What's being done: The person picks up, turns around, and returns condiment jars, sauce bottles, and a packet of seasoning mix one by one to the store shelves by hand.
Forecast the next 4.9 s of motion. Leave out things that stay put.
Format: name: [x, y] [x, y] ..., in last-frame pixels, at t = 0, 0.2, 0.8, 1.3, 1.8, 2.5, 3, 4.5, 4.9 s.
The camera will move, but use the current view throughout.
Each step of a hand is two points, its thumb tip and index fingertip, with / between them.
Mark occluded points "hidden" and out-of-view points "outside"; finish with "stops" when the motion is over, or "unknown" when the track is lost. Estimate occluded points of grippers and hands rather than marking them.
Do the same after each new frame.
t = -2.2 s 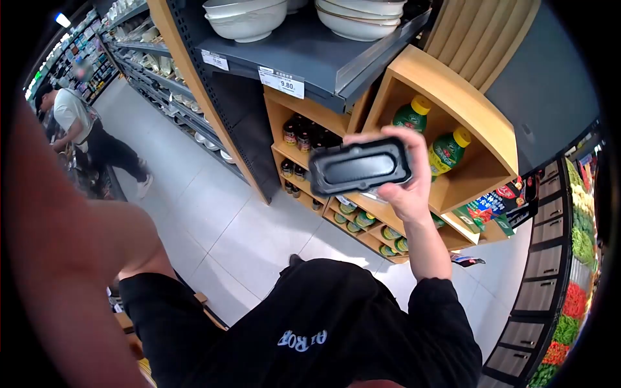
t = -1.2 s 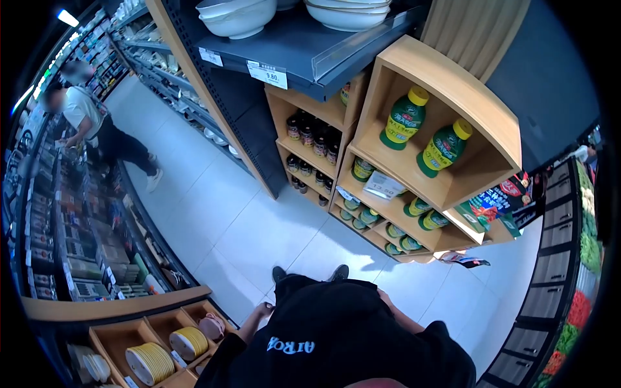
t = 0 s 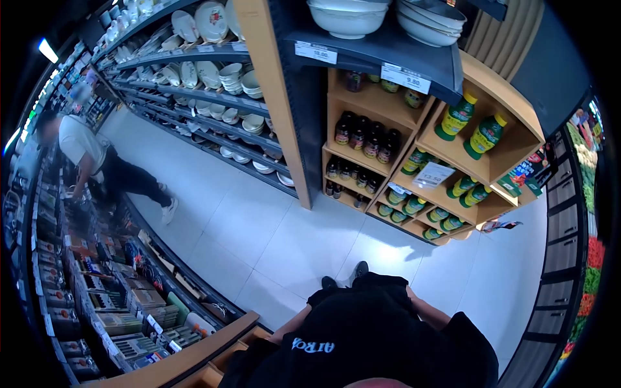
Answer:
black smartphone: hidden hidden hidden hidden [291, 235] [310, 133] [297, 162] hidden hidden
left hand: [329, 291]/[329, 289] [332, 289]/[331, 288] [339, 276]/[336, 277] [325, 253]/[324, 258] [293, 238]/[294, 236] [287, 132]/[319, 126] [297, 159]/[300, 160] [301, 239]/[302, 248] [305, 260]/[300, 264]
right hand: [391, 299]/[388, 291] [390, 295]/[388, 288] [405, 264]/[404, 261] [413, 263]/[414, 261] [410, 269]/[410, 271] [407, 254]/[408, 256] [403, 253]/[402, 252] [401, 248]/[404, 253] [397, 269]/[397, 272]

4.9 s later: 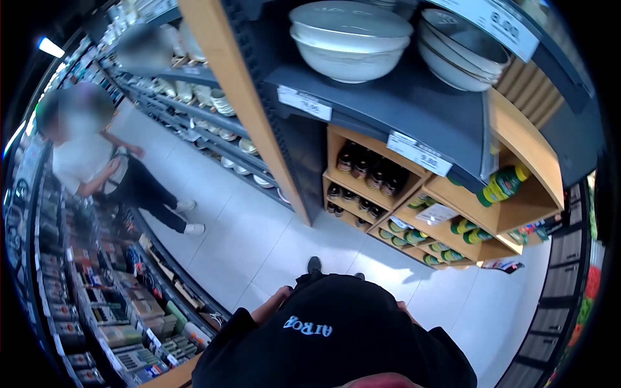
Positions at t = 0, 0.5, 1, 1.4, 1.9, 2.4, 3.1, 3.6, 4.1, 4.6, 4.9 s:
soybean paste jar with red and yellow label: hidden hidden hidden [373, 123] hidden hidden [360, 122] [362, 123] [356, 148] [348, 179] [339, 213]
left hand: [296, 293]/[292, 295] [295, 272]/[298, 272] [283, 280]/[282, 278] [266, 275]/[267, 273] [273, 274]/[274, 274] [272, 266]/[273, 266] [260, 266]/[263, 266] [276, 252]/[275, 254] [273, 259]/[273, 259] [303, 187]/[328, 199] [302, 201]/[330, 208]
right hand: [389, 304]/[389, 306] [395, 295]/[394, 302] [372, 276]/[375, 280] [363, 283]/[368, 287] [383, 271]/[383, 268] [355, 127]/[366, 115] [355, 124]/[361, 110] [357, 121]/[365, 110] [354, 118]/[366, 105] [324, 192]/[330, 168] [317, 225]/[318, 184]

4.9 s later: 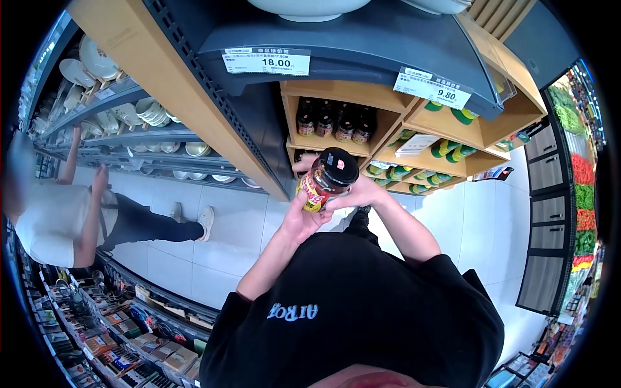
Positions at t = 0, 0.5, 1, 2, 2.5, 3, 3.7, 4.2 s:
soybean paste jar with red and yellow label: [325, 180] [336, 174] [337, 181] [337, 185] [323, 181] stops
left hand: [295, 187]/[326, 181] [303, 178]/[337, 170] [310, 189]/[343, 184] [314, 195]/[339, 186] [310, 208]/[318, 178] [309, 215]/[309, 179] [328, 219]/[319, 187] [328, 220]/[313, 185]
right hand: [327, 210]/[308, 161] [350, 146]/[339, 128] [359, 136]/[331, 139] [359, 128]/[327, 147] [318, 194]/[325, 144] [310, 208]/[314, 149] [324, 158]/[313, 141] [326, 166]/[311, 143]

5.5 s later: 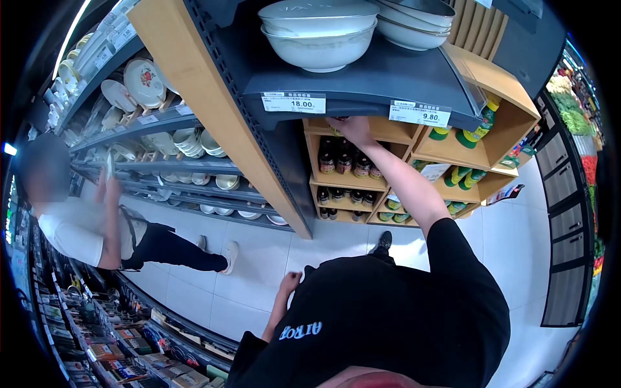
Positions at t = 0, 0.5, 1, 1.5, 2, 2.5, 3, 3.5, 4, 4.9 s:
left hand: [301, 271]/[299, 278] [303, 300]/[299, 303] [302, 297]/[299, 300] [297, 301]/[294, 302] [300, 300]/[298, 300] [295, 306]/[293, 305] [308, 258]/[308, 261] [315, 303]/[312, 305] [338, 286]/[337, 289] [356, 302]/[353, 307]
right hand: [327, 122]/[334, 104] [323, 114]/[329, 98] [327, 113]/[330, 100] [326, 113]/[328, 101] [330, 120]/[338, 103] [425, 305]/[430, 307] [406, 289]/[410, 288] [411, 292]/[415, 291] [425, 302]/[429, 302] [432, 298]/[434, 298]

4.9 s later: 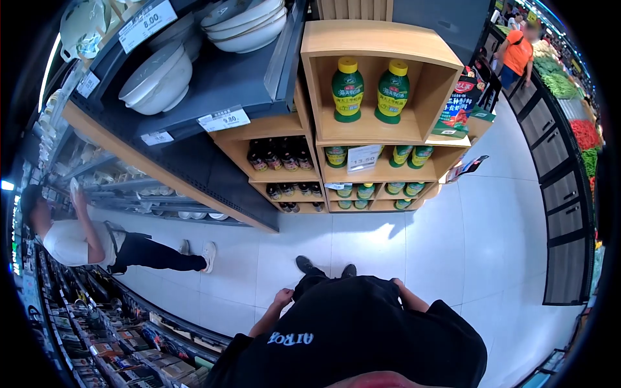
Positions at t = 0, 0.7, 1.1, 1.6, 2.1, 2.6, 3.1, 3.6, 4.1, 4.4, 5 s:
green oyster sauce bottle with yellow cap: [347, 90] [347, 90] [347, 90] [346, 95] [340, 149] [331, 196] [332, 197] [313, 202] [323, 191] [313, 192] [315, 197]
left hand: [294, 290]/[294, 296] [287, 264]/[286, 269] [280, 252]/[278, 255] [281, 291]/[280, 296] [305, 212]/[293, 200] [336, 218]/[337, 195] [334, 210]/[341, 198] [295, 198]/[329, 201] [303, 202]/[329, 197] [279, 202]/[331, 199] [282, 206]/[337, 205]
right hand: [383, 286]/[387, 286] [377, 269]/[381, 271] [361, 130]/[373, 118] [338, 80]/[351, 74] [333, 146]/[339, 129] [338, 143]/[303, 145] [333, 135]/[301, 146] [329, 139]/[295, 149] [317, 133]/[307, 145] [308, 134]/[292, 140] [316, 139]/[285, 153]

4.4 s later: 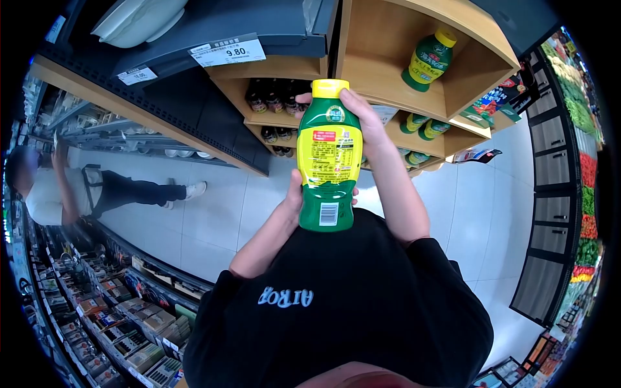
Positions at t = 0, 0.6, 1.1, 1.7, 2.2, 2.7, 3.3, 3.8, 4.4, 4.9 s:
green oyster sauce bottle with yellow cap: [329, 156] [331, 162] [340, 156] [312, 163] [313, 160] [345, 142] [359, 137] [362, 135] [363, 138] [368, 142]
left hand: [287, 166]/[349, 168] [290, 170]/[355, 176] [312, 167]/[335, 166] [272, 163]/[341, 169] [281, 161]/[338, 164] [356, 218]/[314, 142] [362, 209]/[328, 134] [354, 200]/[333, 135] [353, 203]/[335, 142] [360, 207]/[339, 144]
right hand: [344, 87]/[316, 89] [347, 94]/[305, 105] [356, 89]/[310, 101] [315, 106]/[305, 105] [308, 122]/[308, 103] [377, 93]/[329, 90] [400, 91]/[347, 82] [401, 90]/[351, 80] [406, 94]/[358, 83] [418, 104]/[367, 86]

